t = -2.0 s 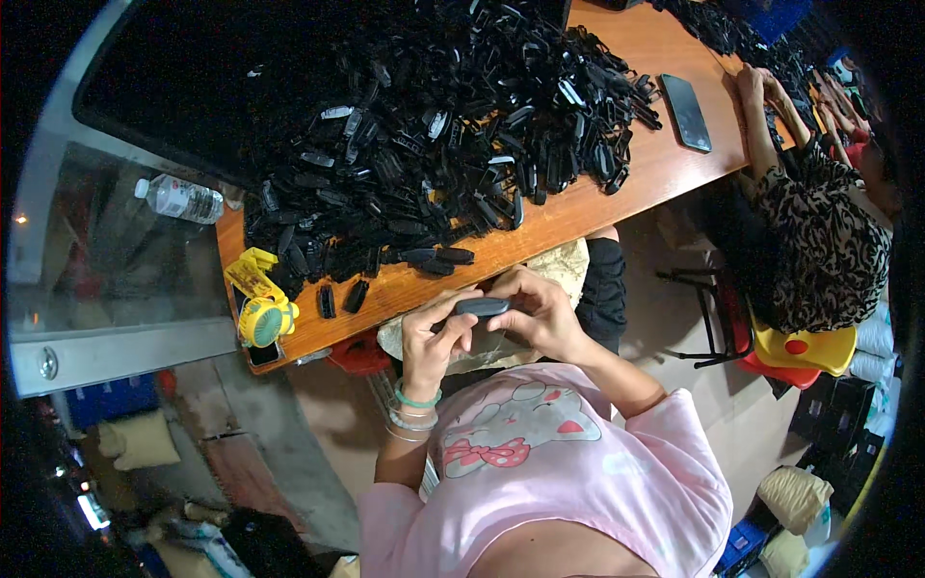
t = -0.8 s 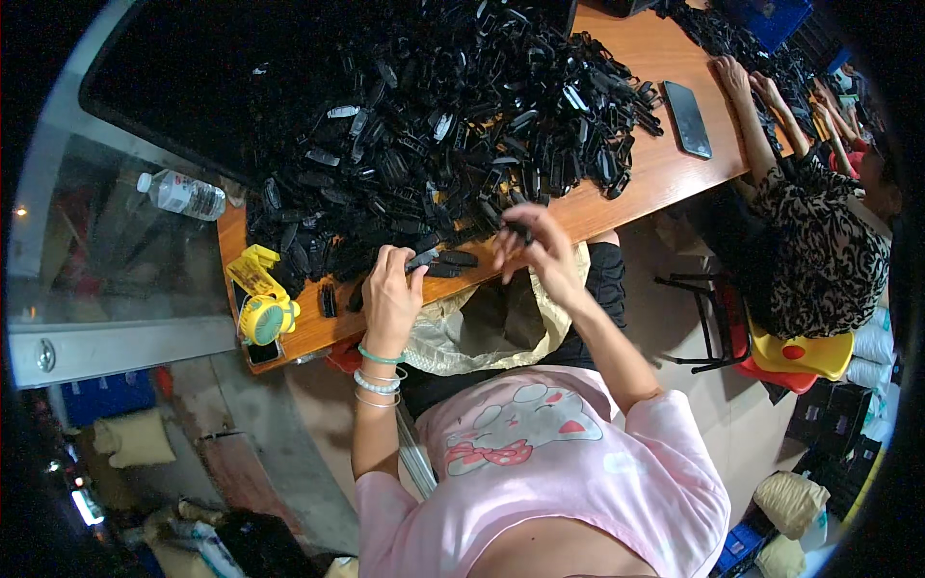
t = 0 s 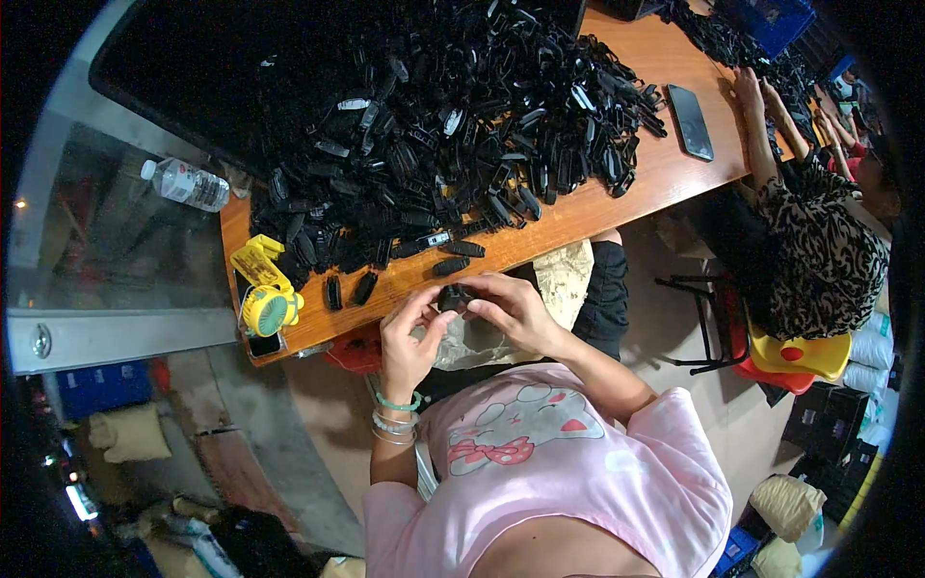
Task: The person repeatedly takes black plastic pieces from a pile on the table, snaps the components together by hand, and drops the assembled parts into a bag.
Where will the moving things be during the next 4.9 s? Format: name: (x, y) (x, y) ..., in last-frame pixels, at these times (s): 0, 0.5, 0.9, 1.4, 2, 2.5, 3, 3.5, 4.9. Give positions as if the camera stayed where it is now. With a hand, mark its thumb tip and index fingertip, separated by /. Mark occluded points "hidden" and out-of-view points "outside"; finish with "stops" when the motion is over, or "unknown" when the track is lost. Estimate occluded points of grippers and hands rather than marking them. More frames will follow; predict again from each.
black oval plastic cover: (449, 299) (465, 296) (490, 291) hidden hidden hidden hidden hidden hidden
black plastic clip frame: (464, 295) (476, 295) (498, 290) hidden hidden hidden hidden hidden hidden
black oval plastic cover: (451, 266) (451, 266) (451, 266) (451, 266) (451, 274) (473, 287) (488, 281) (425, 280) hidden
black plastic clip frame: hidden hidden hidden hidden (490, 270) (483, 289) (494, 283) hidden hidden
black oval plastic cover: (464, 249) (464, 249) (464, 249) (464, 249) (464, 249) (464, 249) (464, 249) (464, 249) (490, 285)
left hand: (446, 308)/(436, 288) (467, 301)/(453, 289) (481, 297)/(479, 271) (443, 276)/(448, 291) (460, 281)/(454, 267) (469, 294)/(460, 275) (480, 286)/(477, 267) (432, 259)/(435, 286) (492, 291)/(474, 285)
right hand: (471, 302)/(461, 274) (493, 309)/(479, 269) (495, 297)/(498, 272) (522, 181)/(499, 157) (491, 281)/(483, 255) (491, 298)/(479, 268) (491, 297)/(489, 267) (506, 187)/(506, 179) (510, 302)/(496, 266)

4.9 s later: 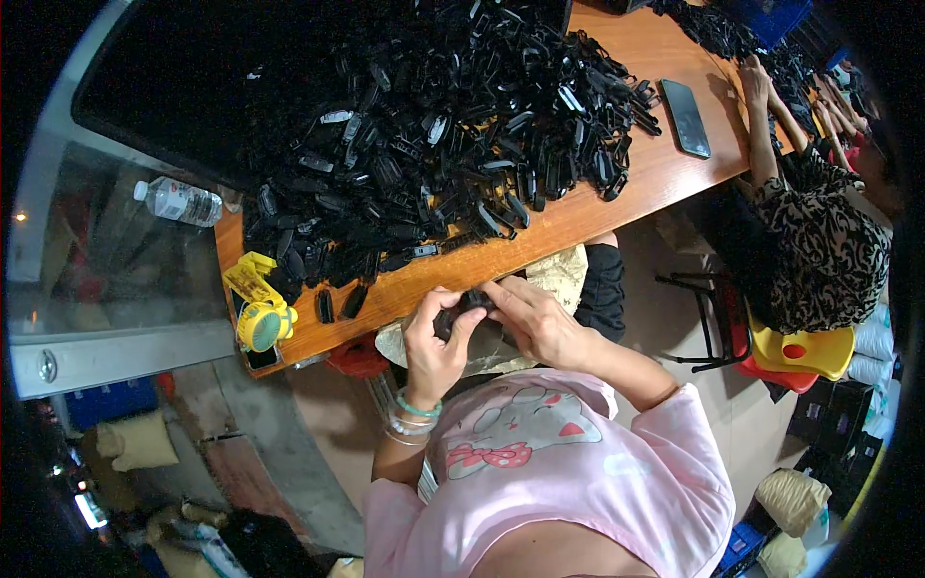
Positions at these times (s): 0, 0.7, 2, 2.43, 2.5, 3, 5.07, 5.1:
black oval plastic cover: hidden hidden (453, 258) (468, 271) (468, 273) (476, 283) hidden hidden
left hand: (478, 303)/(460, 296) (501, 305)/(495, 291) (458, 264)/(441, 248) (468, 278)/(458, 259) (467, 279)/(456, 261) (481, 284)/(470, 273) (493, 302)/(482, 282) (494, 301)/(482, 282)
right hand: (497, 312)/(481, 277) (509, 293)/(514, 280) (515, 203)/(512, 189) (493, 280)/(480, 245) (495, 284)/(480, 249) (503, 301)/(489, 262) (522, 305)/(506, 276) (523, 306)/(506, 277)

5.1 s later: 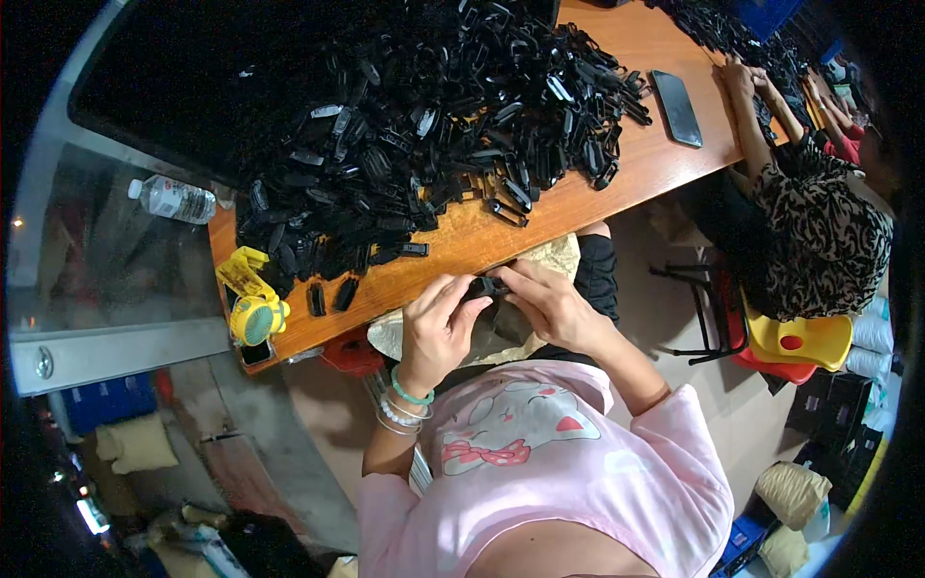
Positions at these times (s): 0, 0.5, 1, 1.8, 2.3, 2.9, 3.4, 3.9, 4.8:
black oval plastic cover: (413, 250) (413, 250) (413, 250) (451, 266) (474, 283) (475, 291) (485, 285) (385, 302) hidden
black plastic clip frame: (506, 214) (506, 214) (506, 214) (513, 216) (513, 265) (488, 289) (495, 282) hidden hidden
black oval plastic cover: hidden hidden hidden (387, 266) (387, 266) (387, 266) (387, 266) (387, 266) (478, 279)
left hand: (482, 292)/(470, 273) (486, 288)/(489, 265) (489, 295)/(478, 281) (460, 271)/(446, 238) (475, 291)/(469, 272) (479, 300)/(466, 280) (483, 289)/(482, 265) (371, 263)/(394, 281) (468, 285)/(458, 267)
right hand: (513, 296)/(494, 267) (499, 294)/(501, 264) (518, 230)/(519, 224) (511, 230)/(510, 209) (506, 278)/(501, 249) (501, 301)/(489, 271) (495, 296)/(494, 263) (512, 205)/(516, 186) (498, 282)/(480, 251)

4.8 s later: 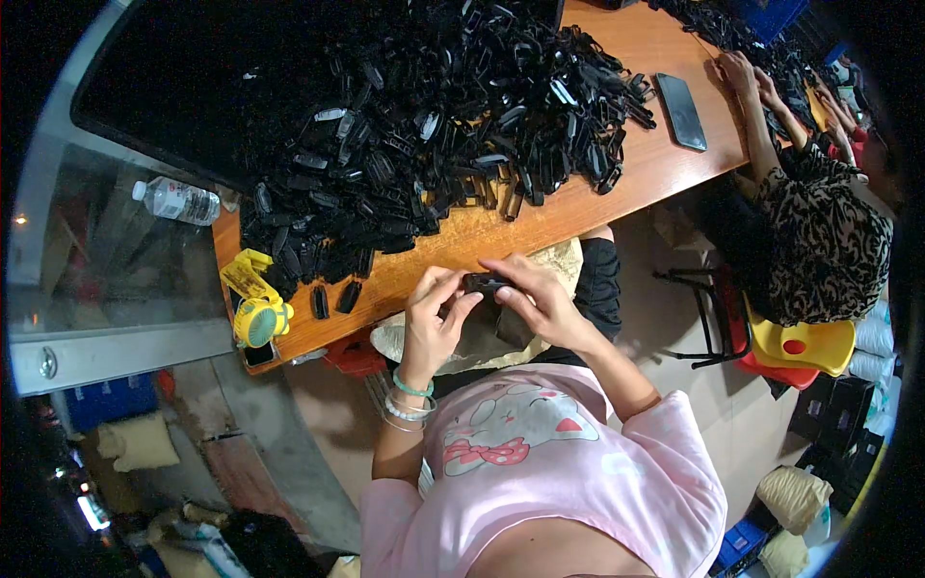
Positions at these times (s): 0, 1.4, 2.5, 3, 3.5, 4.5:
black oval plastic clip: hidden hidden (469, 289) (473, 291) (499, 297) hidden
left hand: (473, 289)/(463, 271) (408, 247)/(400, 236) (469, 296)/(460, 270) (485, 287)/(473, 267) (491, 301)/(495, 282) (433, 253)/(432, 270)
right hand: (503, 286)/(485, 255) (519, 221)/(526, 209) (493, 297)/(481, 265) (493, 306)/(483, 269) (508, 304)/(509, 284) (486, 241)/(475, 219)

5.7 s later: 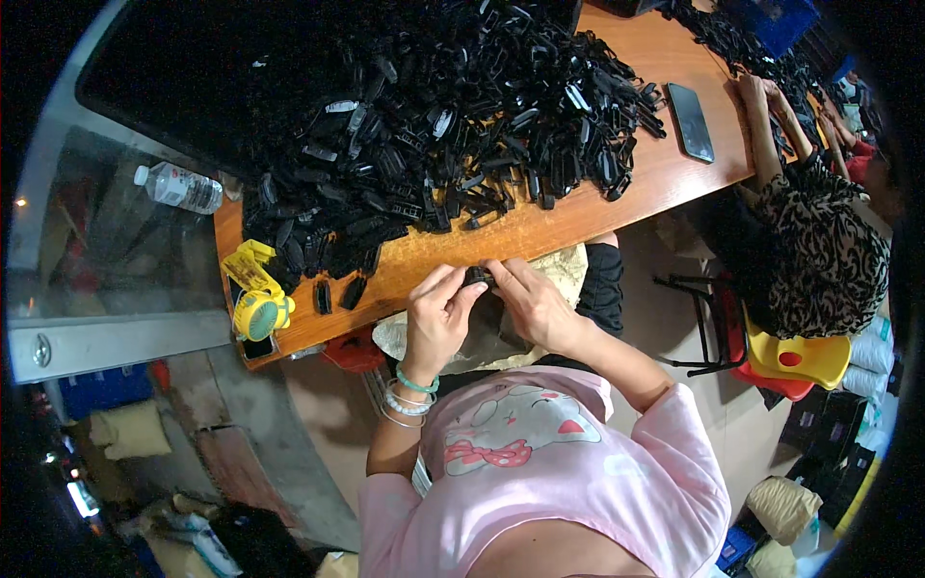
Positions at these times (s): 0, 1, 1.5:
black oval plastic cover: (353, 292) (403, 301) (427, 305)
black plastic clip frame: hidden (481, 239) (477, 268)
left hand: (480, 279)/(470, 270) (363, 283)/(350, 276) (425, 310)/(400, 288)
right hand: (503, 296)/(486, 257) (491, 247)/(490, 235) (491, 269)/(476, 238)

